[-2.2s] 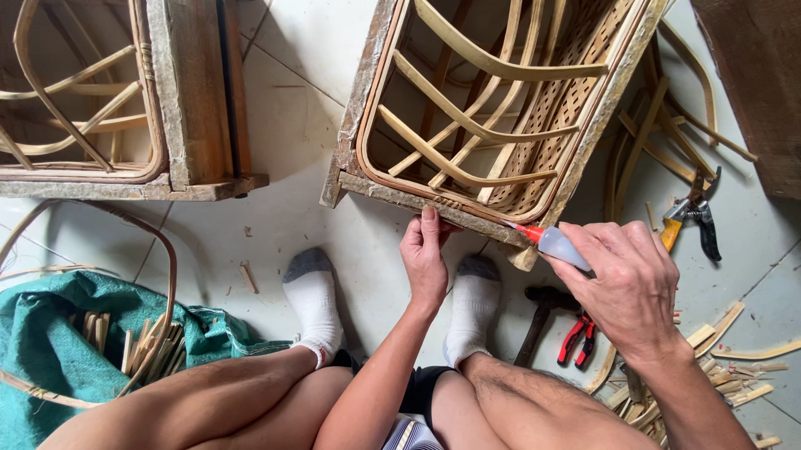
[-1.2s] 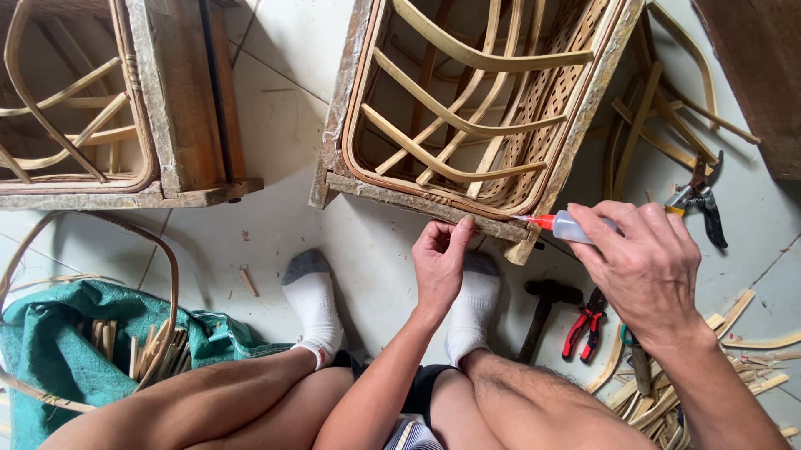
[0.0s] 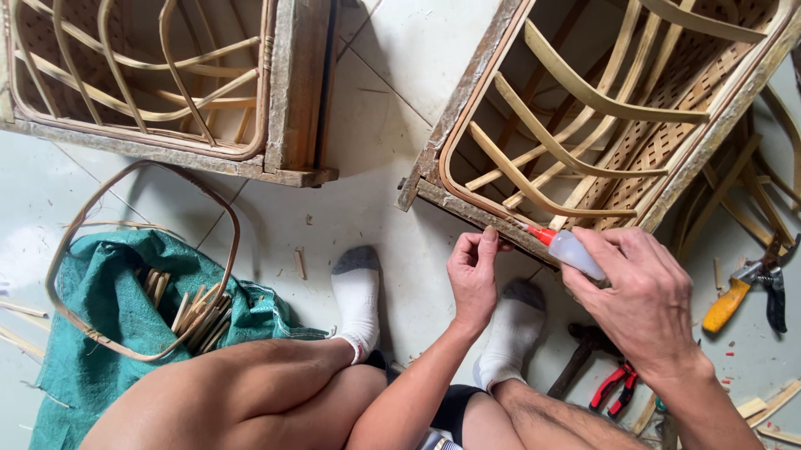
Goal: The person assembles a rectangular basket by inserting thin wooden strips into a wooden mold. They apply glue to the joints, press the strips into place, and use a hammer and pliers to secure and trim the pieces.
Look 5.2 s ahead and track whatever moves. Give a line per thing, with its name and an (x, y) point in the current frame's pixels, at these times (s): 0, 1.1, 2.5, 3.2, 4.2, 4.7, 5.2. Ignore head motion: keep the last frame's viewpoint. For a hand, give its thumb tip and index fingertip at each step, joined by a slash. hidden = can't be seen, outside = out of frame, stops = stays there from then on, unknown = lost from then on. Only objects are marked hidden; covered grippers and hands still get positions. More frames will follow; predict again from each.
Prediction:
weathered wooden mold with basket: (607, 119) (607, 119) (607, 119) (607, 119) (620, 151) (624, 199) (503, 117)
weathered wooden mold with basket: (156, 81) (156, 81) (156, 81) (156, 81) (181, 107) outside outside
small glue bottle with red nozzle: (569, 250) (757, 295) (682, 305) (666, 309) (698, 320) stops
left hand: (490, 232)/(497, 245) (404, 209)/(399, 202) (402, 151)/(417, 150) (331, 163)/(325, 138) (202, 169)/(164, 185) outside (278, 110)/(226, 61)
right hand: (569, 267)/(579, 231) (644, 288)/(638, 280) (602, 270)/(583, 277) (636, 281)/(654, 283) (598, 314)/(633, 279) (607, 350)/(636, 316) (447, 296)/(444, 254)

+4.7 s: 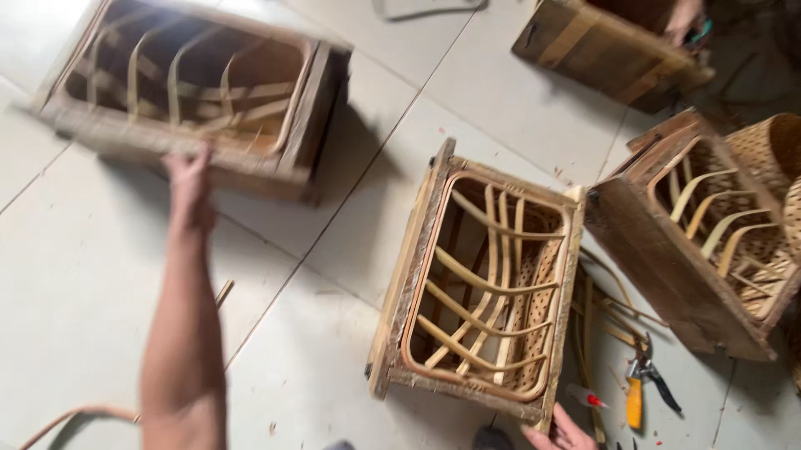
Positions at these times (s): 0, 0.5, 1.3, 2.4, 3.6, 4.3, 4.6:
weathered wooden mold with basket: (486, 285) (388, 229) (320, 237) (132, 147) stops
weathered wooden mold with basket: (194, 90) outside stops
reddish-brown wooden mold with basket: (701, 231) (701, 231) (701, 231) (701, 231) (701, 231) (710, 203) (737, 202)
bunch of loose bamboo strips: (601, 312) (601, 312) (601, 312) (601, 312) (535, 247) (602, 286) (659, 415)
left hand: (210, 142)/(172, 151) (225, 252)/(182, 221) (142, 330)/(181, 331) (223, 342)/(159, 319) (446, 181)/(467, 148) (543, 230)/(544, 197) (526, 246)/(519, 214)
right hand: (528, 425)/(541, 387) (378, 394)/(371, 358) (431, 283)/(442, 273) (504, 312)/(540, 267) (494, 252)/(498, 236) (557, 326)/(561, 308) (622, 437)/(641, 434)

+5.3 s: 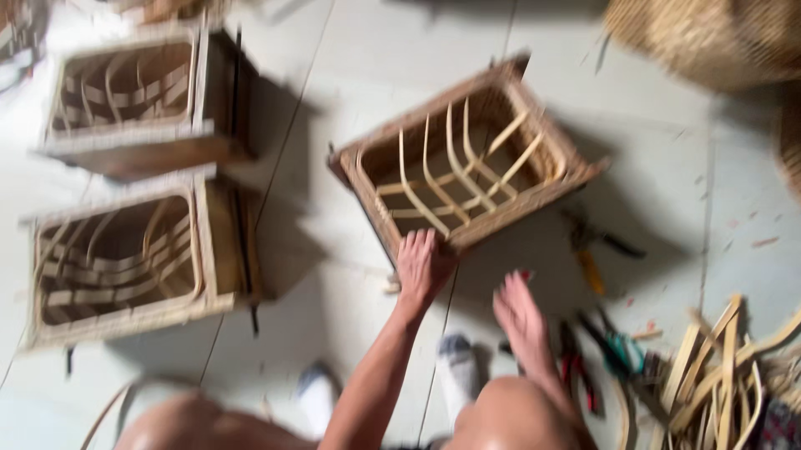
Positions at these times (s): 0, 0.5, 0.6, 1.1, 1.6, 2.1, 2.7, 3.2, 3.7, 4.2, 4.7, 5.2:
reddish-brown wooden mold with basket: (461, 169) (427, 197) (416, 198) (424, 211) (415, 223) (424, 229) (437, 232) (426, 223) (437, 229) (438, 225) (420, 222) (419, 216)
hammer with wooden handle: (514, 360) (514, 360) (514, 360) (514, 360) (514, 360) (514, 360) (529, 359) (543, 361) (467, 305) (354, 279) (313, 242) (321, 235)
left hand: (465, 254)/(440, 243) (468, 291)/(449, 279) (480, 295)/(461, 285) (346, 250)/(333, 245) (360, 268)/(347, 267) (370, 272)/(341, 260) (419, 328)/(407, 299) (393, 329)/(415, 301) (392, 329)/(413, 306) (341, 293)/(355, 281) (334, 295)/(355, 287) (334, 295)/(357, 289)
right hand: (499, 307)/(514, 277) (496, 233)/(486, 226) (505, 224)/(491, 217) (547, 342)/(559, 330) (554, 361)/(568, 352) (570, 370)/(586, 365) (518, 391)/(538, 377) (568, 409)/(570, 409) (526, 369)/(522, 344) (440, 335)/(426, 307) (405, 274)/(396, 252) (406, 261)/(397, 245)

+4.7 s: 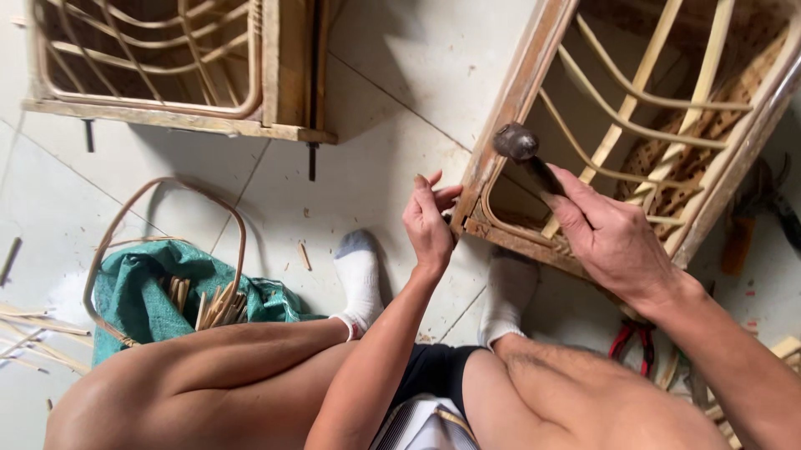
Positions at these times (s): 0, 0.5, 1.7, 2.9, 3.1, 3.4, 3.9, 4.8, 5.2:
reddish-brown wooden mold with basket: (632, 138) (637, 129) (644, 119) (613, 128) (622, 126) (616, 134) (622, 149) (635, 148) (608, 140)
hammer with wooden handle: (541, 172) (548, 160) (594, 16) outside outside (771, 219) (659, 337) (529, 259) (594, 393)
left hand: (418, 178)/(442, 169) (420, 179)/(444, 174) (487, 188)/(473, 158) (512, 268)/(516, 235) (516, 266)/(522, 231) (516, 264)/(522, 229) (522, 274)/(529, 225) (431, 192)/(455, 185) (469, 191)/(466, 181)
right hand: (557, 207)/(553, 165) (565, 187)/(554, 152) (611, 46)/(593, 36) outside outside (757, 249)/(740, 237) (648, 364)/(647, 343) (547, 290)/(550, 250) (582, 413)/(600, 396)

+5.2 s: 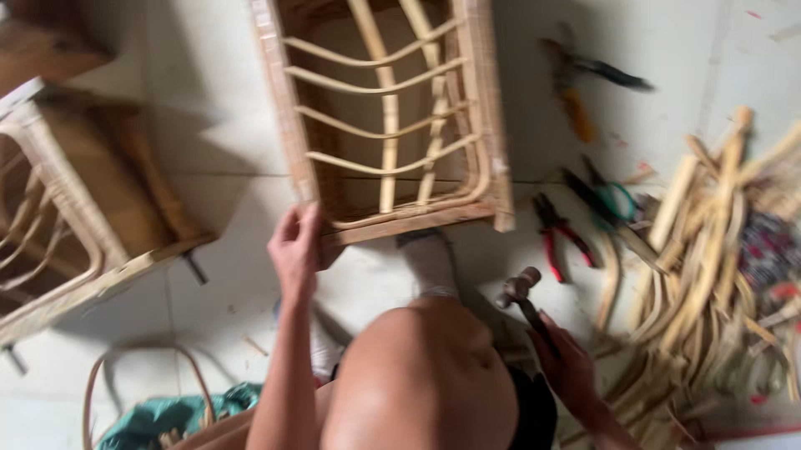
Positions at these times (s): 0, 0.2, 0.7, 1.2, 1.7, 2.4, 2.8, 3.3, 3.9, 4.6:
reddish-brown wooden mold with basket: (382, 110) (384, 105) (398, 86) (380, 92) (381, 101) (382, 96) (383, 96) (377, 113) (404, 118) (400, 92)
hammer with wooden handle: (532, 312) (534, 310) (518, 286) stops
red-handled pliers: (557, 235) (557, 235) (557, 235) (587, 250) (419, 69) (338, 45) (329, 43) (405, 10) (392, 13) (374, 81)
left hand: (313, 210)/(314, 202) (317, 210)/(315, 200) (275, 185)/(296, 178) (274, 80)/(282, 71) (288, 77)/(282, 60) (293, 76)/(278, 59) (296, 79)/(286, 70) (298, 27)/outside (319, 7)/outside (302, 155)/(291, 122)
right hand: (536, 335)/(542, 311) (528, 328)/(540, 310) (561, 266)/(594, 244) (578, 269)/(597, 257) (473, 101)/(449, 85) (387, 68)/(398, 68) (388, 61)/(401, 62) (435, 48)/(428, 49) (406, 52)/(418, 69) (428, 117)/(438, 112)

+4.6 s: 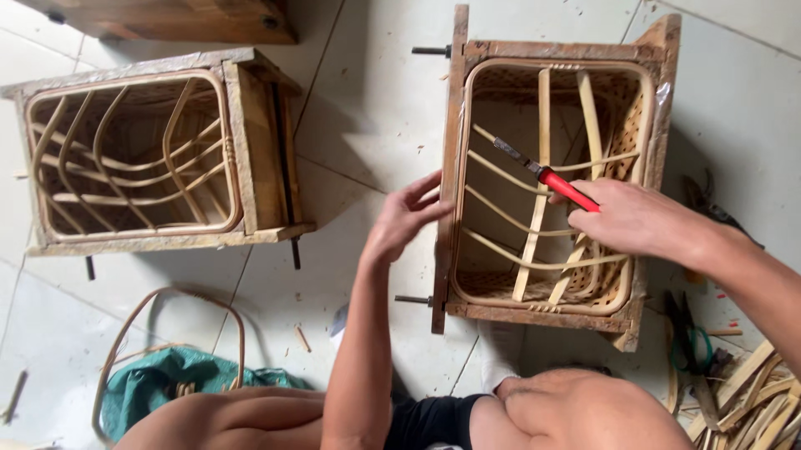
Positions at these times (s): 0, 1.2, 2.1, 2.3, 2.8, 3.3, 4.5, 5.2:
reddish-brown wooden mold with basket: (553, 188) (538, 202) (533, 200) (533, 200) (526, 204) (519, 201) (536, 198) (532, 197)
red-handled pliers: (548, 177) (493, 191) (644, 168) (720, 94) (671, 120) (670, 130) stops
left hand: (445, 206)/(437, 172) (457, 207)/(441, 179) (522, 84)/(503, 105) (534, 80)/(507, 79) (533, 99)/(552, 80) (538, 99)/(567, 68) (507, 115)/(540, 74) (509, 100)/(536, 75)
right hand: (581, 222)/(586, 218) (531, 223)/(546, 231) (644, 202)/(625, 197) (696, 128)/(708, 153) (648, 136)/(667, 143) (571, 85)/(543, 77) (514, 122)/(509, 134) (530, 128)/(533, 112)

